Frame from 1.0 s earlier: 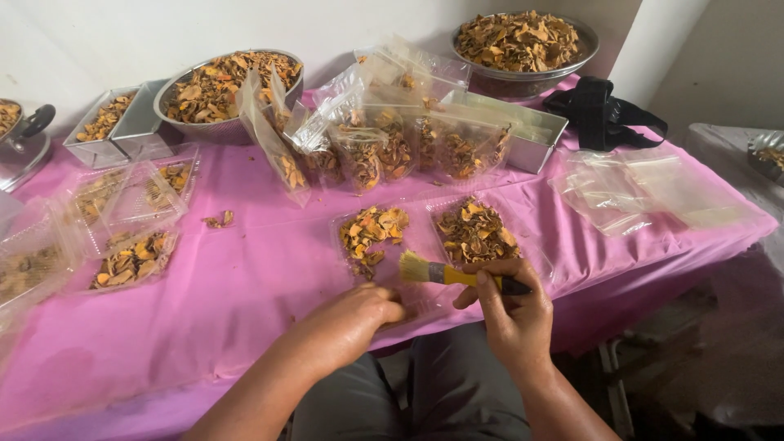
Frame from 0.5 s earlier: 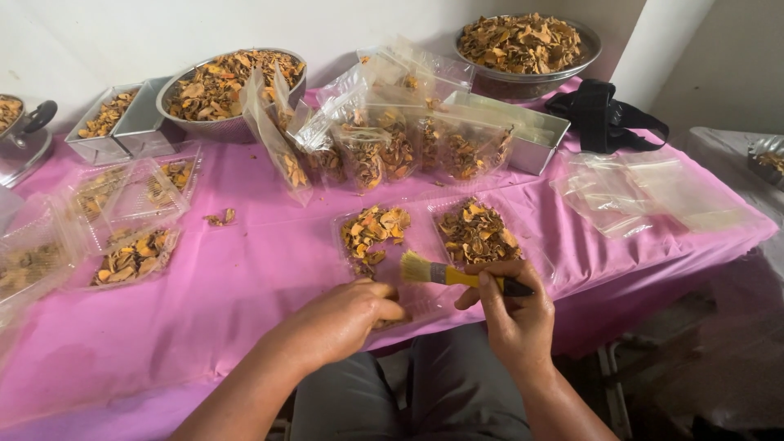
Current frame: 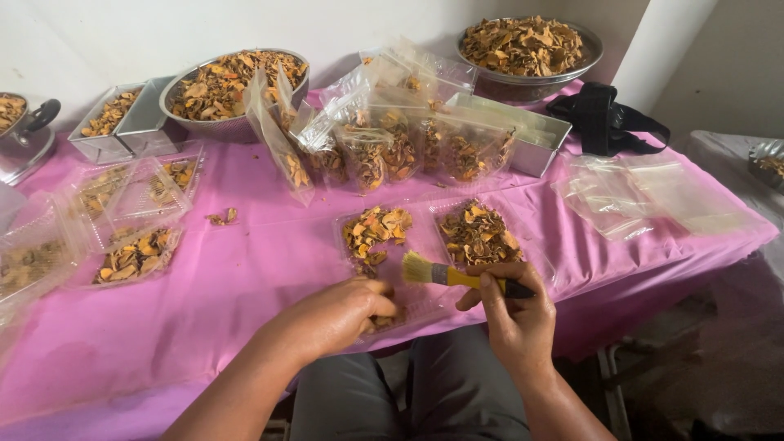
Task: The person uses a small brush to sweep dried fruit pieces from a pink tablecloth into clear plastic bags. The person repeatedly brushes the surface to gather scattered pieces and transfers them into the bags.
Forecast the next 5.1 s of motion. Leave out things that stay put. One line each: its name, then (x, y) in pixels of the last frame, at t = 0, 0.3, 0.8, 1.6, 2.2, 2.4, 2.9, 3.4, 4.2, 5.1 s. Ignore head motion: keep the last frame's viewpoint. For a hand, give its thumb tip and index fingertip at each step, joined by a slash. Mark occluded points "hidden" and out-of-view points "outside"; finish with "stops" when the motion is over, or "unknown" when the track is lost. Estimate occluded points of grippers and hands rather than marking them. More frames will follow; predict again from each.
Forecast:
small yellow and black brush: (466, 277) (465, 276) (464, 275) (467, 277) (476, 292) (478, 278) (472, 282) (488, 273) (494, 274) (449, 274)
small dried fruit piece: hidden hidden hidden hidden (392, 260) (394, 261) (391, 266) (374, 237) hidden hidden
left hand: (363, 326)/(377, 335) (357, 322)/(367, 332) (352, 322)/(374, 334) (364, 307)/(368, 321) (391, 270)/(393, 252) (398, 275)/(402, 257) (392, 277)/(396, 260) (377, 252)/(377, 233) (334, 227)/(383, 202) (365, 293)/(372, 305)
right hand: (485, 276)/(483, 277) (485, 275)/(485, 279) (484, 276)/(483, 279) (486, 277)/(484, 277) (504, 285)/(501, 290) (513, 276)/(502, 277) (505, 269)/(499, 278) (521, 268)/(513, 275) (525, 268)/(520, 273) (468, 275)/(466, 268)

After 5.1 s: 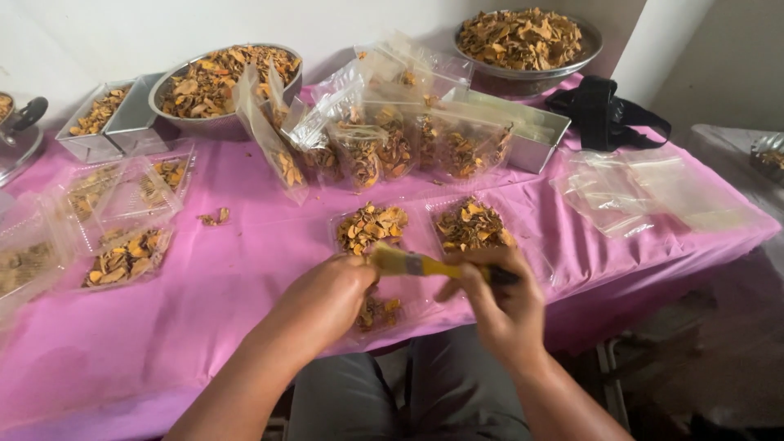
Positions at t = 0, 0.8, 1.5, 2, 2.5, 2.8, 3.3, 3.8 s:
small yellow and black brush: (442, 268) (424, 255) stops
left hand: (360, 288)/(367, 300) (346, 306)/(377, 291) (343, 316)/(365, 328) (338, 322)/(358, 324) (351, 328)/(363, 338) (348, 319)/(344, 328) (356, 318)/(348, 331) (351, 325)/(347, 328)
right hand: (461, 269)/(460, 262) (437, 254)/(433, 249) (442, 259)/(435, 252) (440, 258)/(433, 252) (439, 258)/(434, 251) (439, 260)/(435, 253) stops

